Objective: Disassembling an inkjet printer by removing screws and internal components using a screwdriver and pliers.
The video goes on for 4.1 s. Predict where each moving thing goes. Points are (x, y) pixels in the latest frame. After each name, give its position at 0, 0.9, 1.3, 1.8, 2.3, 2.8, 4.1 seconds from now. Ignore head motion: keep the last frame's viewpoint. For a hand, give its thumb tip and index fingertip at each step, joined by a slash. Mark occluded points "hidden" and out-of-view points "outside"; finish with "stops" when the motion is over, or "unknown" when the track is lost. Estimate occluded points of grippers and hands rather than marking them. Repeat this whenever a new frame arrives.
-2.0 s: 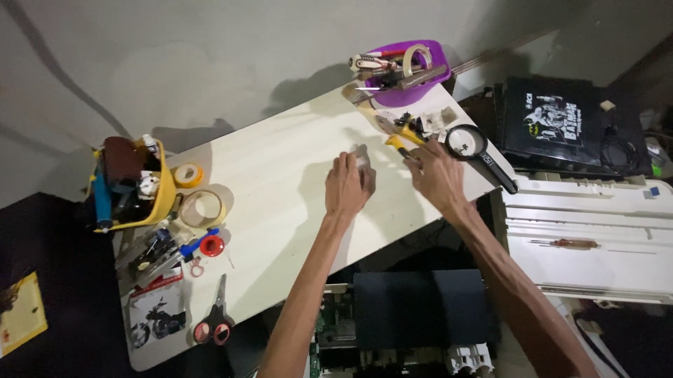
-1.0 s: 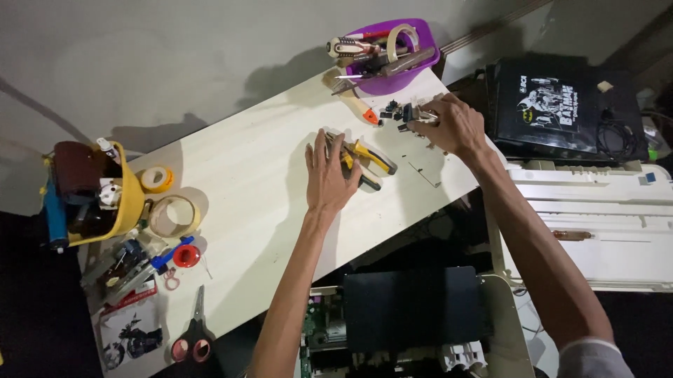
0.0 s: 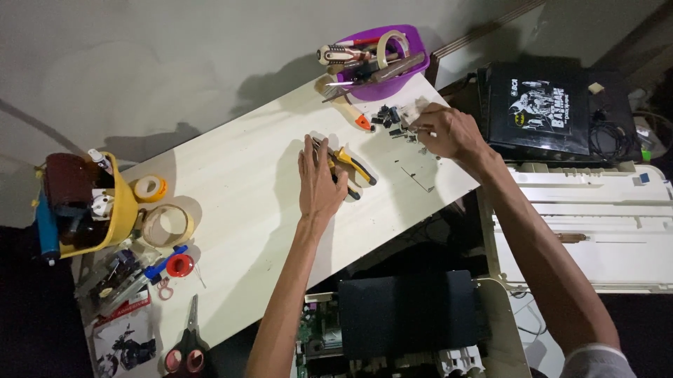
black magnifying glass: (461, 150) (461, 150) (461, 150) (459, 147) (464, 148) (441, 145) (453, 145)
right hand: (418, 133)/(413, 126) (418, 148)/(414, 133) (401, 152)/(401, 134) (457, 163)/(475, 145) (463, 160)/(478, 153) (435, 157)/(435, 145) (384, 144)/(387, 125)

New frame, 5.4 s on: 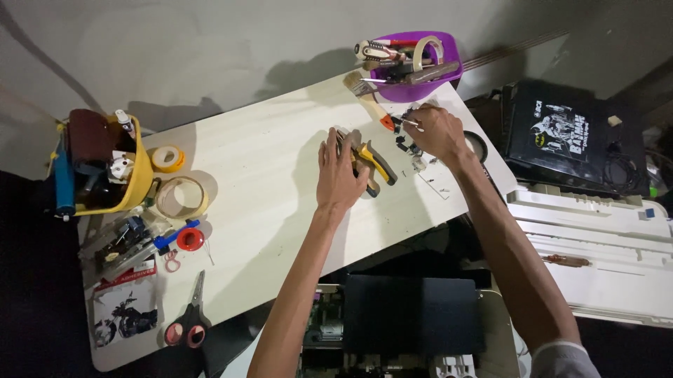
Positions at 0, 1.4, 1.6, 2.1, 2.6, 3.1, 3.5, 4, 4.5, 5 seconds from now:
red-handled screwdriver: (412, 123) (439, 296) (445, 301) (461, 302) hidden hidden hidden hidden hidden (407, 357)
left hand: (361, 166)/(352, 135) (401, 304)/(411, 299) (402, 305)/(409, 300) (389, 301)/(395, 296) (396, 314)/(400, 309) (400, 320)/(405, 312) (389, 313)/(396, 308) (413, 334)/(416, 324) (365, 309)/(370, 307) (350, 306)/(360, 304)
right hand: (410, 127)/(409, 122) (413, 300)/(413, 274) (425, 299)/(419, 279) (444, 286)/(427, 289) outside outside outside outside/(423, 351) (391, 370)/(388, 334) (398, 356)/(395, 342)

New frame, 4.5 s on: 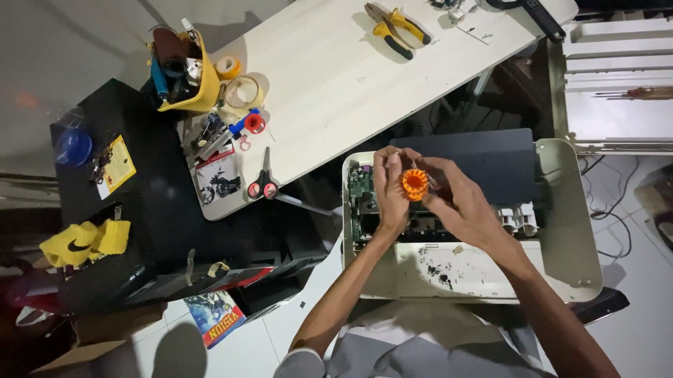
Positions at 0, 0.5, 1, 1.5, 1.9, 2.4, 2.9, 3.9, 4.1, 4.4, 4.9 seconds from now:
orange screwdriver bit holder: (414, 184) (420, 180) (371, 171) (397, 181) (404, 188) (398, 189) (397, 189) (387, 182) (370, 173) (314, 126) (307, 121)
red-handled screwdriver: hidden (439, 184) (452, 177) (444, 171) (436, 184) (442, 197) (429, 195) (430, 189) (431, 192) (438, 196) (440, 199)
left hand: (398, 153)/(404, 152) (384, 153)/(394, 153) (342, 145)/(352, 143) (371, 147)/(378, 146) (383, 153)/(391, 150) (381, 152)/(390, 149) (383, 151)/(392, 149) (367, 147)/(375, 147) (347, 144)/(354, 142) (286, 109)/(296, 107) (277, 109)/(288, 105)
right hand: (423, 193)/(418, 164) (430, 183)/(427, 172) (444, 177)/(436, 181) (437, 171)/(426, 173) (430, 179)/(422, 182) (423, 195)/(419, 187) (419, 192)/(416, 190) (408, 188)/(409, 178) (409, 193)/(411, 182) (416, 197)/(417, 187) (419, 201)/(420, 190)

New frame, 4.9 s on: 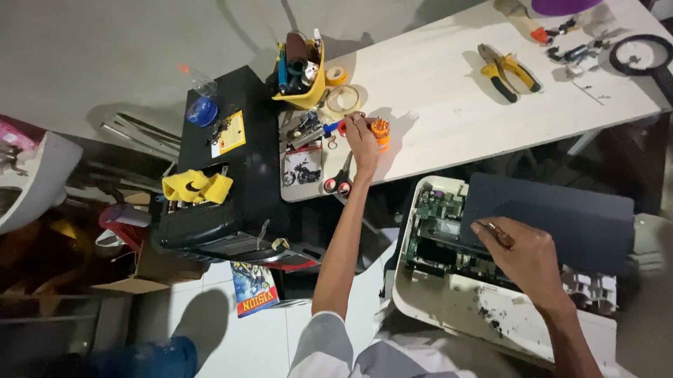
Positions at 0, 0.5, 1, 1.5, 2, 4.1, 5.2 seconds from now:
orange screwdriver bit holder: (380, 133) (362, 139) (358, 144) (359, 150) (366, 153) stops
red-handled screwdriver: (501, 235) (507, 248) (521, 245) (506, 237) (479, 221) (544, 156) (544, 156)
thin amber-handled screwdriver: outside outside outside hidden hidden outside (635, 268)
left hand: (355, 117)/(365, 116) (348, 120)/(356, 120) (343, 126)/(350, 124) (331, 137)/(341, 133) (376, 190)/(385, 188) unknown
right hand: (477, 232)/(480, 222) (471, 238)/(470, 228) (487, 244)/(483, 219) (487, 240)/(480, 216) (486, 228)/(473, 205) outside (580, 237)/(574, 230)

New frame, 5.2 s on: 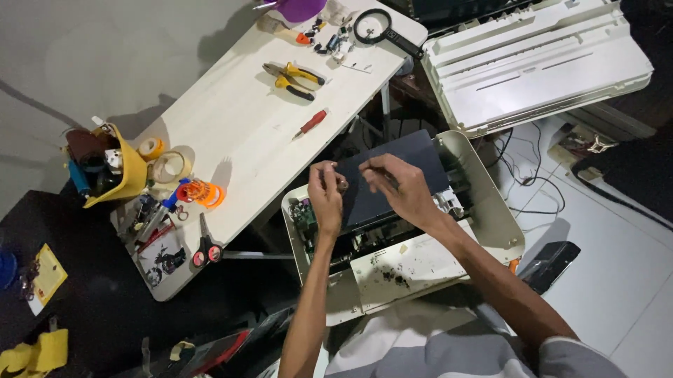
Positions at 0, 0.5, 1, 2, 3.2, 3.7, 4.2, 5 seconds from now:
thin amber-handled screwdriver: (381, 175) (369, 186) (360, 185) (370, 178) (329, 189) (300, 198) hidden hidden
left hand: (326, 166)/(337, 168) (324, 169)/(332, 169) (330, 168)/(338, 170) (333, 167)/(339, 162) (299, 197)/(306, 194) (295, 213)/(292, 211) (299, 215)/(294, 218) (303, 218)/(297, 210)
right hand: (368, 173)/(364, 170) (367, 191)/(365, 190) (353, 188)/(349, 181) (362, 176)/(356, 171) (323, 189)/(326, 187) (301, 198)/(305, 193) (304, 205)/(308, 198) (304, 210)/(310, 202)

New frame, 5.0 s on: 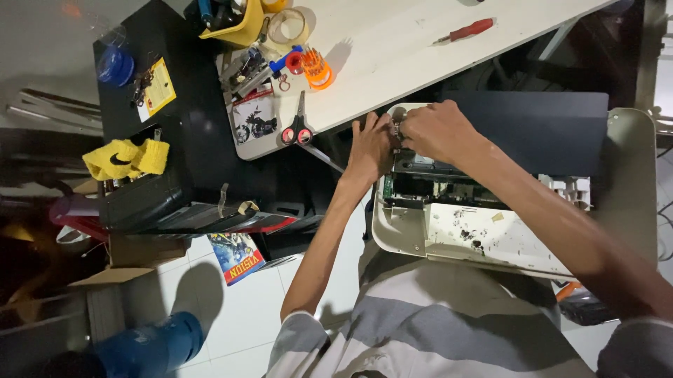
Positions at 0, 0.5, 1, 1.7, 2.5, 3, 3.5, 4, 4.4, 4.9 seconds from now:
left hand: (394, 147)/(392, 136) (399, 151)/(393, 148) (394, 143)/(393, 141) (395, 148)/(397, 146) (393, 148)/(393, 145) stops
right hand: (405, 142)/(415, 136) (401, 142)/(415, 137) (403, 131)/(415, 130) (395, 133)/(409, 128) (395, 128)/(409, 130) (393, 129)/(407, 134) (392, 127)/(402, 133) (390, 130)/(399, 133) (390, 129)/(393, 123) (393, 126)/(392, 122)

